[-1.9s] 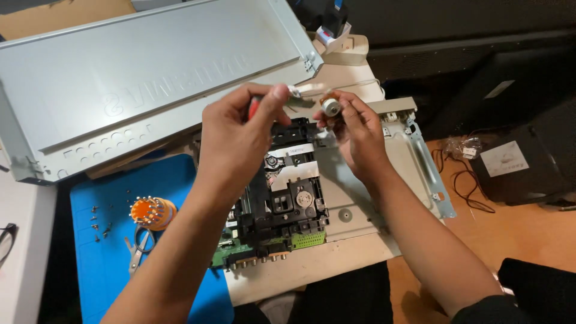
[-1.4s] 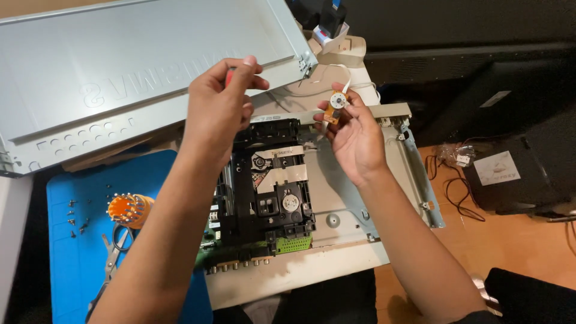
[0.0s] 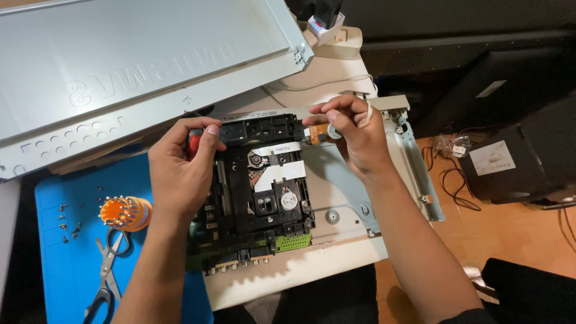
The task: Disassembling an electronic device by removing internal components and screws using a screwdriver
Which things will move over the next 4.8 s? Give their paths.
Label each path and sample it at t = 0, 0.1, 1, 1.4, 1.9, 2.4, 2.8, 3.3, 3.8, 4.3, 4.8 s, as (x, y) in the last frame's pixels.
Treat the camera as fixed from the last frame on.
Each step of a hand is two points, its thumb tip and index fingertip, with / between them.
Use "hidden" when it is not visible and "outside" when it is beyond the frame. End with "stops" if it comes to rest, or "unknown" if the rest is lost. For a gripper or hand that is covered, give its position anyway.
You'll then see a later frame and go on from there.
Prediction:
red-handled screwdriver: (194, 143) (194, 143) (194, 143) (194, 144) (194, 144) (191, 146) (183, 146) (193, 156) (187, 161) (187, 158) (188, 152)
small motor with ribbon cable and circuit board: (328, 131) (329, 130) (328, 110) (320, 132) (323, 135) (343, 147) (344, 150) (346, 157) stops
left hand: (212, 126)/(220, 119) (212, 126)/(220, 120) (213, 127)/(220, 121) (212, 128)/(219, 122) (213, 131)/(220, 124) (209, 130)/(216, 124) (197, 131)/(208, 122) (201, 158)/(221, 140) (211, 164)/(196, 148) (204, 156)/(200, 142) (210, 150)/(207, 138)
right hand: (328, 112)/(327, 111) (331, 107)/(327, 107) (346, 104)/(331, 95) (327, 105)/(327, 106) (342, 96)/(330, 113) (353, 96)/(350, 134) (333, 124)/(341, 146) (350, 133)/(365, 136) (281, 209)/(280, 185) (283, 208)/(278, 188) (286, 235)/(278, 192)

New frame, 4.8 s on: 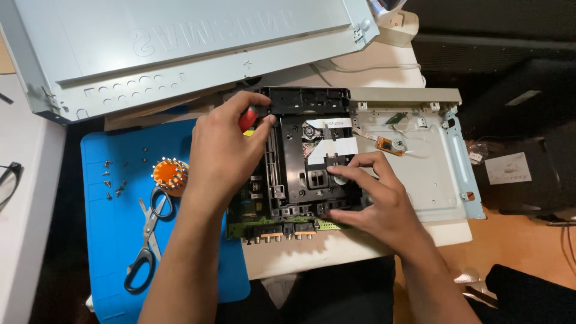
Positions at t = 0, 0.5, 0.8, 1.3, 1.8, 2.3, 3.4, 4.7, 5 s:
red-handled screwdriver: (248, 118) (247, 107) (251, 109) (255, 111) (265, 112) (261, 114) (330, 131) (327, 160) (322, 157)
black disc drive mechanism: (310, 153) (314, 140) (315, 142) (313, 144) (322, 146) (316, 149) (400, 148) (382, 167) (380, 169)
left hand: (272, 119)/(269, 106) (286, 106)/(274, 74) (284, 108)/(276, 80) (272, 112)/(270, 87) (293, 109)/(292, 83) (278, 114)/(279, 96) (355, 140)/(352, 116) (359, 167)/(345, 134) (341, 166)/(342, 136)
right hand: (331, 214)/(331, 170) (319, 210)/(337, 170) (320, 210)/(335, 173) (314, 208)/(330, 172) (322, 213)/(334, 166) (322, 213)/(330, 171) (406, 199)/(392, 182) (392, 227)/(382, 239) (379, 236)/(376, 241)

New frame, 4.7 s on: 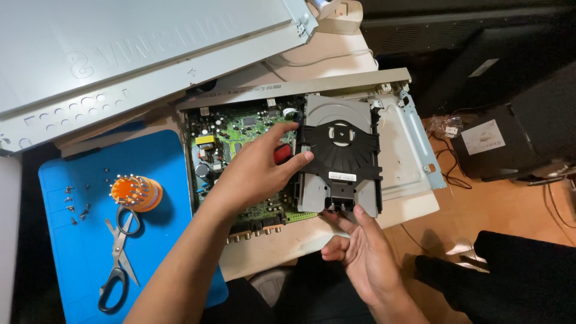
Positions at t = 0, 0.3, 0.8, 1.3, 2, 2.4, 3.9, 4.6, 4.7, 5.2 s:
red-handled screwdriver: (283, 153) (279, 152) (279, 150) (279, 149) hidden hidden (213, 129) (225, 125) (251, 120) (270, 139)
black disc drive mechanism: (340, 153) (339, 154) (342, 155) (348, 146) (256, 123) (249, 125) (256, 127) (266, 125) (284, 119) (347, 154)
left hand: (311, 155)/(298, 126) (297, 157)/(296, 128) (286, 156)/(299, 132) (295, 151)/(299, 125) (220, 86)/(263, 109) (201, 80)/(240, 98) (200, 81)/(238, 94) (225, 102)/(252, 88) (250, 125)/(265, 84) (282, 144)/(298, 113)
right hand: (357, 208)/(350, 221) (345, 219)/(344, 224) (322, 222)/(353, 187) (391, 203)/(372, 183) (251, 198)/(277, 145) (262, 195)/(274, 163) (297, 184)/(301, 159) (298, 180)/(299, 145) (326, 166)/(325, 128) (371, 148)/(374, 138)

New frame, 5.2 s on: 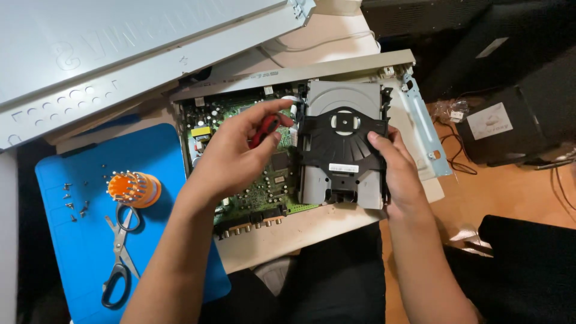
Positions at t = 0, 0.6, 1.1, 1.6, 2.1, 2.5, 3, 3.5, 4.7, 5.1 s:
red-handled screwdriver: (264, 131) (255, 103) (322, 159) (322, 162) (291, 134) (308, 147) (263, 115) (273, 138) (165, 256) (142, 253)
black disc drive mechanism: (344, 144) (344, 131) (344, 128) (344, 129) (345, 128) (346, 127) (341, 131) (331, 135) stops
small metal screwdriver bit: hidden (275, 131) (288, 138) (302, 144) (317, 152) (304, 148) (290, 143) (303, 130) (179, 232) (190, 205)
left hand: (277, 134)/(292, 102) (262, 103)/(259, 76) (321, 165)/(330, 147) (316, 166)/(331, 153) (287, 138)/(284, 115) (302, 153)/(313, 128) (263, 113)/(252, 86) (275, 149)/(254, 148) (179, 252)/(174, 233) (154, 254)/(140, 240)
right hand: (371, 136)/(373, 126) (372, 142)/(384, 111) (373, 139)/(380, 112) (375, 142)/(382, 110) (376, 141)/(382, 112) (376, 141)/(383, 112) (366, 136)/(368, 111) (360, 130)/(378, 98) (180, 231)/(174, 225) (195, 203)/(195, 195)

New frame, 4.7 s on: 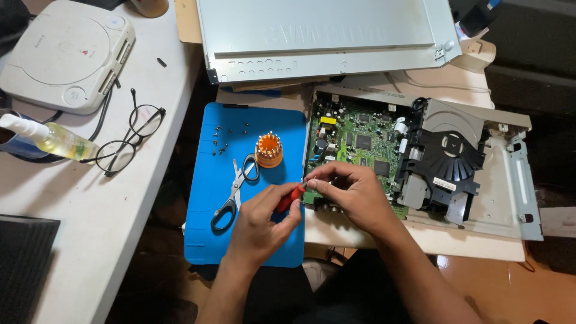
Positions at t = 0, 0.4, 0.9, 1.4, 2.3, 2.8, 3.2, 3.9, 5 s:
red-handled screwdriver: (288, 199) (272, 189) (250, 154) (256, 156) (248, 163) (233, 165) (239, 170) (242, 171) (244, 168)
orange screwdriver bit holder: (269, 150) (269, 150) (271, 153) (275, 157) (276, 156) (280, 162) (284, 162) (282, 161) (273, 152)
small metal screwdriver bit: (305, 184) (319, 168) (297, 162) (277, 154) hidden hidden hidden hidden hidden
left hand: (300, 200)/(301, 184) (279, 194)/(276, 179) (279, 165)/(259, 161) (282, 165)/(261, 163) (283, 166)/(255, 165) (275, 165)/(242, 167) (272, 167)/(250, 172) (280, 175)/(253, 176) (280, 160)/(259, 155)
right hand: (307, 184)/(305, 177) (326, 167)/(324, 162) (299, 163)/(300, 152) (281, 155)/(272, 151) (277, 164)/(285, 130) (282, 175)/(279, 116) (289, 170)/(288, 120) (278, 172)/(289, 124) (288, 149)/(288, 147)

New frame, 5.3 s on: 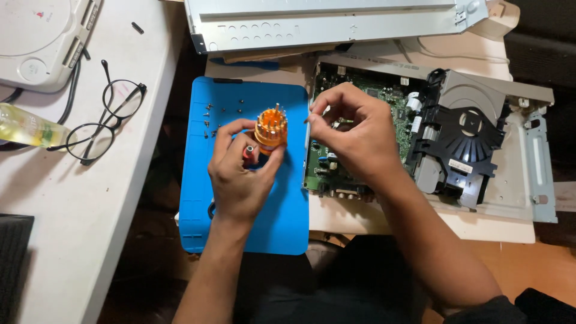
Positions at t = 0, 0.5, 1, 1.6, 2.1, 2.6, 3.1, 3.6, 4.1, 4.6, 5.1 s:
red-handled screwdriver: (249, 155) (230, 151) (241, 134) (254, 135) (257, 136) (257, 137) (258, 137) (256, 129) (292, 127) (367, 156) (368, 160)
orange screwdriver bit holder: (271, 130) (254, 123) (265, 112) (272, 117) (272, 115) (273, 114) (274, 114) (281, 113) (288, 113) stops
small metal screwdriver bit: (308, 119) (281, 140) (287, 132) (294, 122) (281, 126) hidden hidden hidden hidden hidden hidden
small metal screwdriver bit: hidden hidden hidden hidden hidden hidden (284, 123) (336, 138) (366, 131) (373, 146) (386, 149)
left hand: (280, 144)/(262, 153) (264, 142)/(240, 166) (270, 129)/(249, 148) (270, 133)/(259, 148) (268, 134)/(262, 150) (267, 135)/(261, 149) (270, 134)/(264, 148) (270, 128)/(269, 126) (298, 130)/(303, 123) (370, 164)/(385, 139) (373, 168)/(385, 142)
right hand: (310, 119)/(313, 117) (310, 138)/(303, 132) (283, 134)/(288, 142) (291, 124)/(294, 124) (280, 125)/(278, 125) (279, 124)/(280, 122) (285, 124)/(282, 121) (342, 138)/(343, 124) (373, 131)/(374, 119) (386, 141)/(391, 132) (387, 154)/(398, 147)

